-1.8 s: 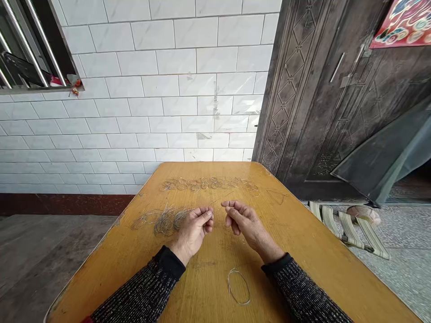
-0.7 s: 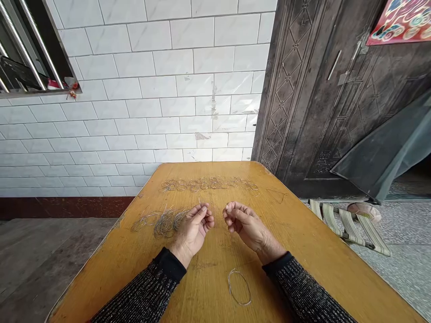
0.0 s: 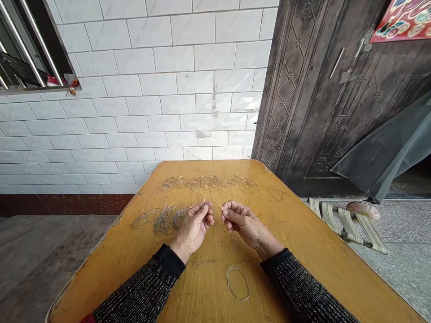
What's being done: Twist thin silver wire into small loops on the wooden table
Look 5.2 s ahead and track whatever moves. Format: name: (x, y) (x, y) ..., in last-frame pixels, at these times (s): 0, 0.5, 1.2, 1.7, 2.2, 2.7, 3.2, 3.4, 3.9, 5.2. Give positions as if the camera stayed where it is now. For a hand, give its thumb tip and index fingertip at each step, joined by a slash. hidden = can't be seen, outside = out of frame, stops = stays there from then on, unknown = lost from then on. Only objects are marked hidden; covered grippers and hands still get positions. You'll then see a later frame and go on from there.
thin silver wire strand: (216, 205) (220, 205) (219, 209) (218, 210) (220, 217) (217, 220) (211, 204) (216, 208) (214, 209) (214, 211)
left hand: (210, 207)/(211, 205) (217, 213)/(219, 210) (217, 215)/(218, 221) (213, 218)/(214, 223) (216, 224)/(218, 231) (211, 227)/(213, 236) (191, 196)/(194, 194) (216, 210)/(216, 209) (214, 210)/(211, 210) (215, 208)/(211, 208)
right hand: (223, 211)/(225, 213) (221, 212)/(223, 217) (218, 217)/(219, 221) (222, 210)/(220, 200) (226, 208)/(223, 208) (223, 221)/(217, 225) (228, 200)/(230, 205) (224, 202)/(227, 207) (219, 205)/(222, 214) (220, 207)/(221, 207)

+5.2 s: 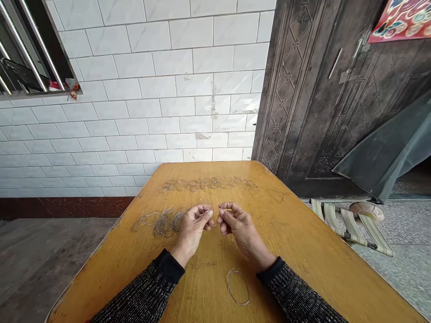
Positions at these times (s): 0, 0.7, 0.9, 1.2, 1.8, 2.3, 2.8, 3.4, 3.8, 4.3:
thin silver wire strand: (214, 214) (212, 218) (213, 217) (213, 216) (207, 216) (218, 229) (221, 235) (209, 221) stops
left hand: (214, 211)/(211, 210) (215, 218)/(215, 222) (216, 219)/(216, 220) (216, 218)/(215, 221) (210, 212)/(209, 218) (224, 229)/(220, 236) (227, 233)/(221, 240) (213, 216)/(210, 224) (214, 219)/(210, 226) (215, 219)/(214, 215)
right hand: (220, 209)/(221, 209) (220, 221)/(214, 222) (221, 221)/(216, 223) (219, 220)/(218, 226) (211, 228)/(216, 239) (218, 213)/(221, 227) (220, 209)/(218, 223) (211, 232)/(211, 228) (208, 237)/(214, 245) (209, 229)/(217, 238)

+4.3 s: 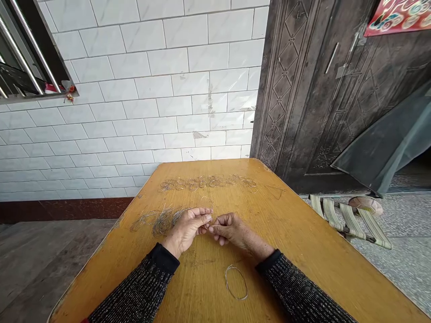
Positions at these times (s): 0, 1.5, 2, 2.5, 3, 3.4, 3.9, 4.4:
thin silver wire strand: (209, 218) (214, 222) (219, 227) (219, 228) (219, 228) (221, 226) (211, 215) (211, 218)
left hand: (212, 217)/(212, 213) (218, 223)/(215, 229) (223, 232)/(219, 233) (224, 228)/(218, 232) (223, 227)/(217, 231) (225, 228)/(218, 230) (211, 211)/(210, 215) (207, 208)/(210, 210)
right hand: (206, 227)/(215, 236) (216, 212)/(218, 214) (218, 210)/(224, 220) (219, 208)/(227, 219) (218, 208)/(227, 221) (217, 207)/(227, 218) (208, 222)/(216, 229) (212, 221)/(219, 227)

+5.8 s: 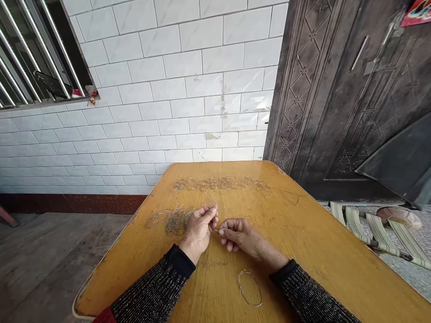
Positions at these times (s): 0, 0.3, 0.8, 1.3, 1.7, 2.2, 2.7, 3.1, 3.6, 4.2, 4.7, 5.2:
thin silver wire strand: (218, 222) (218, 222) (225, 223) (230, 221) (228, 223) (229, 225) (228, 223) (223, 216) (236, 201) (236, 201) (238, 201) (241, 201)
left hand: (219, 209)/(218, 209) (219, 210)/(216, 211) (229, 218)/(227, 217) (227, 214)/(230, 220) (231, 221)/(229, 226) (232, 222)/(227, 227) (231, 222)/(227, 225) (224, 215)/(222, 218) (235, 197)/(231, 200) (231, 192)/(234, 191) unknown
right hand: (217, 231)/(221, 237) (218, 231)/(223, 237) (229, 211)/(232, 223) (230, 211)/(234, 221) (229, 211)/(235, 223) (230, 211)/(234, 224) (229, 210)/(233, 223) (236, 205)/(234, 216) (254, 197)/(251, 204) (259, 194)/(256, 201) stops

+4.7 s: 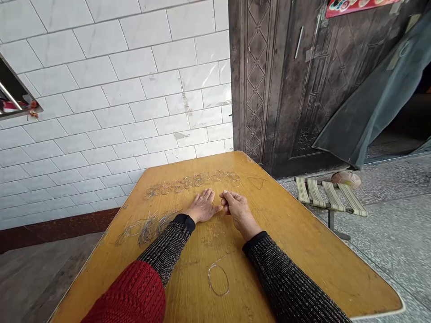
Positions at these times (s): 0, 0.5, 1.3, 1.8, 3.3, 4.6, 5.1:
thin silver wire strand: (211, 198) (213, 198) (208, 201) (209, 201) (210, 198) (200, 211) (200, 208)
right hand: (223, 190)/(222, 197) (225, 189)/(223, 196) (222, 191)/(221, 198) (220, 193)/(219, 200) (222, 192)/(219, 199) (205, 208)/(206, 213) (206, 208)/(204, 210)

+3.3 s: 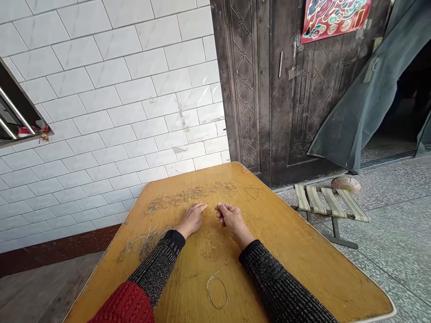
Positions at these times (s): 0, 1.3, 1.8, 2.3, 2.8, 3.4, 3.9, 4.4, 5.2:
thin silver wire strand: (209, 210) (190, 223) (191, 220) (189, 220) (189, 217) (192, 226) (190, 222) (194, 225) (199, 217)
left hand: (199, 216)/(209, 205) (200, 222)/(199, 221) (199, 222)/(198, 218) (199, 222)/(196, 221) (198, 223)/(195, 222) (198, 222)/(196, 223) (198, 225)/(196, 223) (189, 216)/(192, 216) (191, 219)/(193, 218)
right hand: (219, 203)/(217, 210) (204, 220)/(205, 224) (205, 219)/(202, 221) (202, 221)/(201, 225) (202, 222)/(202, 225) (200, 221)/(203, 226) (201, 219)/(205, 225) (203, 218)/(207, 223) (214, 216)/(211, 213)

